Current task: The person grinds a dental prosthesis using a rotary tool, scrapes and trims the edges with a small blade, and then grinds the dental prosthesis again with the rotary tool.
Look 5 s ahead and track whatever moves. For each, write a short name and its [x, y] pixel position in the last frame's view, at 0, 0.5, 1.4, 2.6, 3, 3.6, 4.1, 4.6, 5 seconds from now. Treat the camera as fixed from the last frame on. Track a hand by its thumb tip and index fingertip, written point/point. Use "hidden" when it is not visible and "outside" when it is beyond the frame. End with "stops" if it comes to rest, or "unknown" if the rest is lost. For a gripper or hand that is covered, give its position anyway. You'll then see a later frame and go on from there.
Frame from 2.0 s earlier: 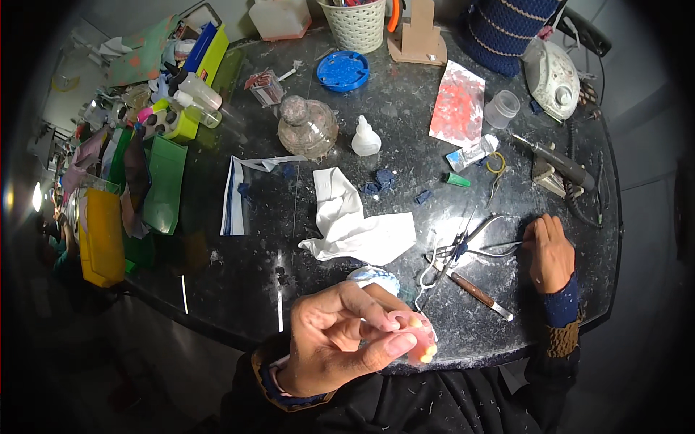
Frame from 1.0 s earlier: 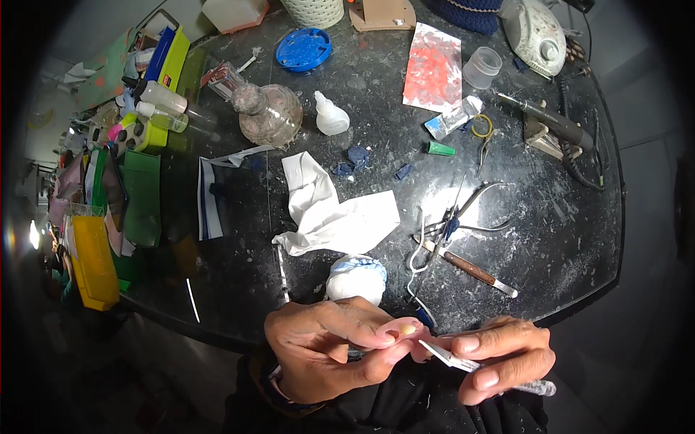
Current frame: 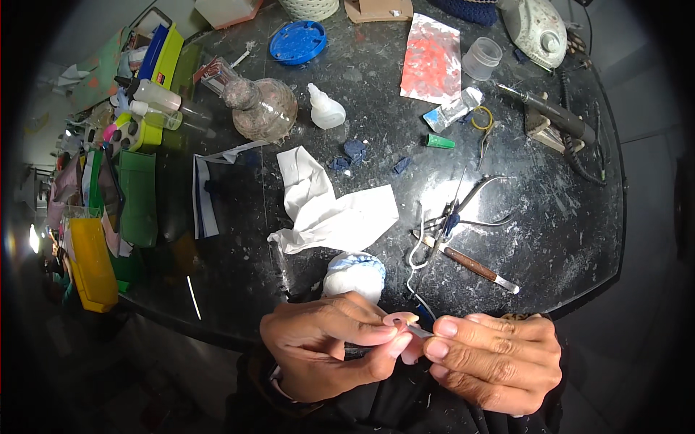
pink partial denture: [405, 330] [400, 331] [394, 337] [406, 348] [401, 345] [408, 342] [400, 337] [406, 343] [404, 336]
metal scalpel: [462, 366] [492, 357] [444, 369] [487, 381] [485, 386] [475, 377] [489, 385] [482, 348] [491, 320]
left hand: [401, 336]/[390, 326] [400, 338]/[387, 330] [404, 349]/[391, 346] [417, 354]/[400, 350] [408, 354]/[399, 351] [408, 352]/[398, 350] [402, 347]/[395, 345] [403, 356]/[382, 351] [407, 343]/[371, 349]
right hand: [435, 358]/[440, 359] [460, 359]/[471, 368] [425, 369]/[419, 370] [444, 396]/[462, 389] [439, 395]/[456, 388] [441, 386]/[450, 382] [445, 391]/[458, 383] [452, 361]/[452, 370] [446, 343]/[439, 315]

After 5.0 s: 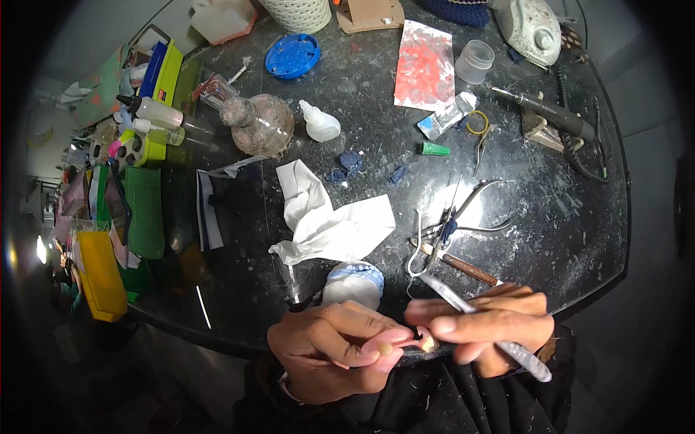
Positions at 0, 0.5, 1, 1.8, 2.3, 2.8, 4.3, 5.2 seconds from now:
pink partial denture: [400, 343] [409, 350] [423, 351] [417, 321] [416, 313] [423, 333] [430, 328] [425, 342]
metal scalpel: [485, 327] [494, 323] [498, 322] [487, 384] [483, 384] [499, 375] [488, 270] [493, 279]
left hand: [404, 349]/[367, 355] [403, 379]/[379, 341] [400, 379]/[398, 358] [384, 363]/[382, 343] [390, 350]/[387, 337] [380, 352]/[384, 341] [417, 370]/[412, 355] [405, 374]/[390, 349]
right hand: [441, 349]/[432, 322] [438, 361]/[446, 337] [444, 355]/[449, 332] [455, 413]/[448, 381] [434, 391]/[438, 381] [471, 407]/[468, 382] [475, 336]/[471, 268] [456, 254]/[465, 232]

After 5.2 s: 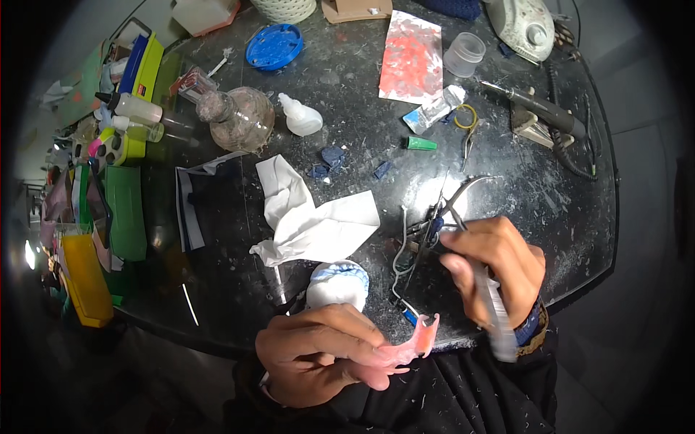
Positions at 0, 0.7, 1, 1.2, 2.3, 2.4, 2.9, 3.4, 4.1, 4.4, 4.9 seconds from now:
pink partial denture: [413, 345] [409, 348] [399, 355] [403, 359] [418, 359] [418, 359] [420, 361] [415, 359] [425, 363] [420, 362] [427, 361]
metal scalpel: [482, 282] [392, 261] stops
black rotary tool handpiece: [545, 111] [541, 105] [537, 106] [536, 92] [486, 294] [486, 293] [484, 292] [475, 290] [486, 290] [474, 286] [484, 287]
left hand: [393, 377]/[378, 353] [384, 371]/[371, 355] [370, 377]/[363, 360] [368, 376]/[367, 361] [397, 360]/[400, 350] [397, 361]/[400, 350] [400, 365]/[402, 354] [397, 357]/[398, 353] [407, 368]/[407, 360] [398, 360]/[398, 354] [403, 353]/[405, 351]
right hand: [443, 254]/[452, 232] [537, 100]/[530, 74] [549, 110]/[528, 74] [558, 114]/[537, 74] [456, 345]/[496, 270] [454, 344]/[495, 270] [454, 349]/[492, 269] [444, 348]/[482, 269] [446, 353]/[491, 273] [436, 353]/[485, 268] [437, 348]/[493, 269]

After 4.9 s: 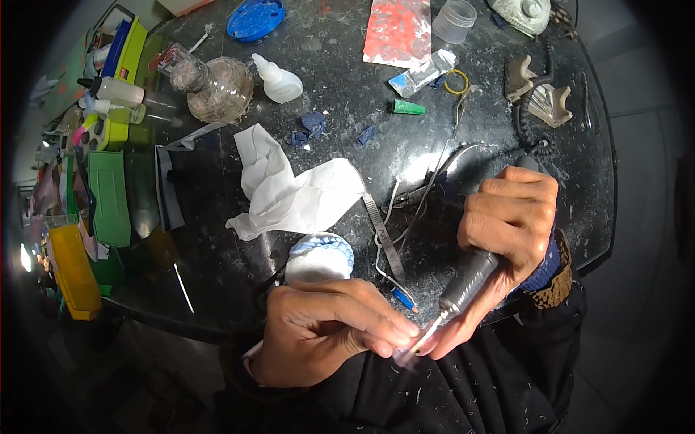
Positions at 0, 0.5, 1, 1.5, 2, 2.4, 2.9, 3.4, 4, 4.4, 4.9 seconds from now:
pink partial denture: [418, 345] [419, 342] [416, 335] [408, 320] [406, 322] [368, 321] [369, 332] [374, 321] [372, 317] stops
black rotary tool handpiece: [482, 260] [483, 265] [491, 256] [488, 302] [477, 302] [486, 272] [477, 270] [481, 274] [479, 273] [474, 280] [474, 279]
left hand: [392, 336]/[394, 334] [393, 337]/[396, 336] [387, 335]/[389, 329] [364, 323]/[366, 325] [410, 355]/[386, 343] [397, 325]/[387, 339] [381, 311]/[366, 322] [384, 304]/[368, 316] [381, 307]/[367, 313] [382, 301]/[363, 311] [380, 297]/[364, 304]
right hand: [430, 330]/[491, 243] [435, 336]/[491, 245] [442, 343]/[499, 235] [443, 306]/[427, 278] [432, 295]/[419, 274] [425, 334]/[484, 265] [403, 337]/[487, 260] [396, 315]/[493, 261] [390, 315]/[492, 265] [419, 296]/[481, 264] [416, 300]/[478, 262]

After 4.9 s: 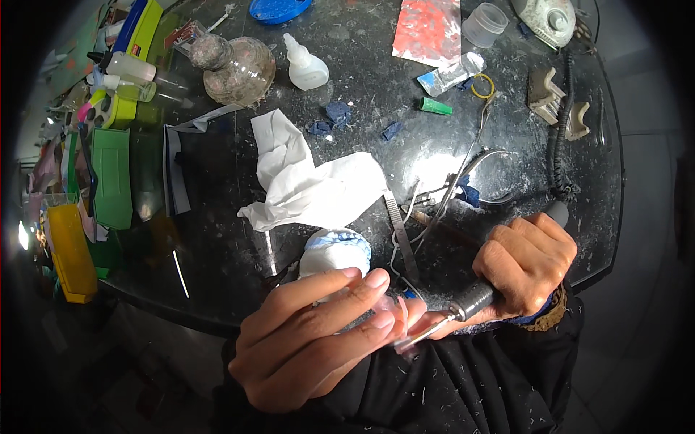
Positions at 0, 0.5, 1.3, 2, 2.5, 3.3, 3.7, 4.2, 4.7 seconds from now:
pink partial denture: [395, 316] [399, 318] [401, 329] [400, 323] [388, 323] [404, 326] [405, 328] [408, 332] [410, 338]
black rotary tool handpiece: [491, 284] [494, 284] [499, 282] [498, 285] [517, 274] [493, 284] [493, 293] stops
left hand: [401, 297]/[389, 304] [399, 302]/[391, 301] [399, 315]/[393, 320] [408, 305]/[394, 306] [412, 308]/[390, 309] [402, 321]/[396, 310] [412, 308]/[390, 314] [418, 310]/[406, 302] [425, 316]/[408, 314]
right hand: [432, 302]/[496, 268] [428, 301]/[504, 264] [453, 298]/[506, 264] [426, 309]/[501, 266] [410, 335]/[526, 263] [406, 339]/[505, 279] [408, 324]/[506, 283] stops

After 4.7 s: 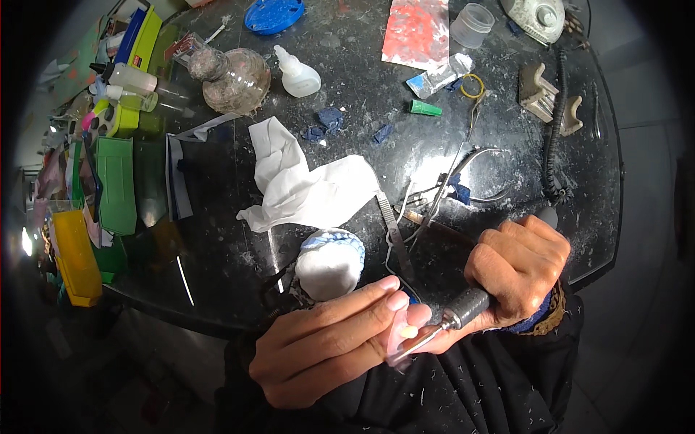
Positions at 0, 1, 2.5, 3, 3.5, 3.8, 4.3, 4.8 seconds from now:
pink partial denture: [400, 334] [403, 340] [396, 351] [394, 352] [395, 352] [397, 353] [402, 354] [411, 362]
black rotary tool handpiece: [485, 291] [489, 294] [489, 304] [488, 302] [485, 303] [486, 300] [500, 294] [507, 294]
left hand: [415, 313]/[396, 311] [416, 317]/[400, 317] [408, 316]/[391, 333] [404, 314]/[393, 336] [413, 320]/[400, 338] [414, 318]/[397, 336] [417, 320]/[398, 332] [428, 351]/[395, 359]
right hand: [400, 322]/[498, 281] [411, 330]/[502, 280] [436, 321]/[494, 285] [406, 334]/[497, 284] [433, 328]/[490, 285] [436, 320]/[488, 281] [456, 311]/[503, 276] [458, 316]/[508, 267]

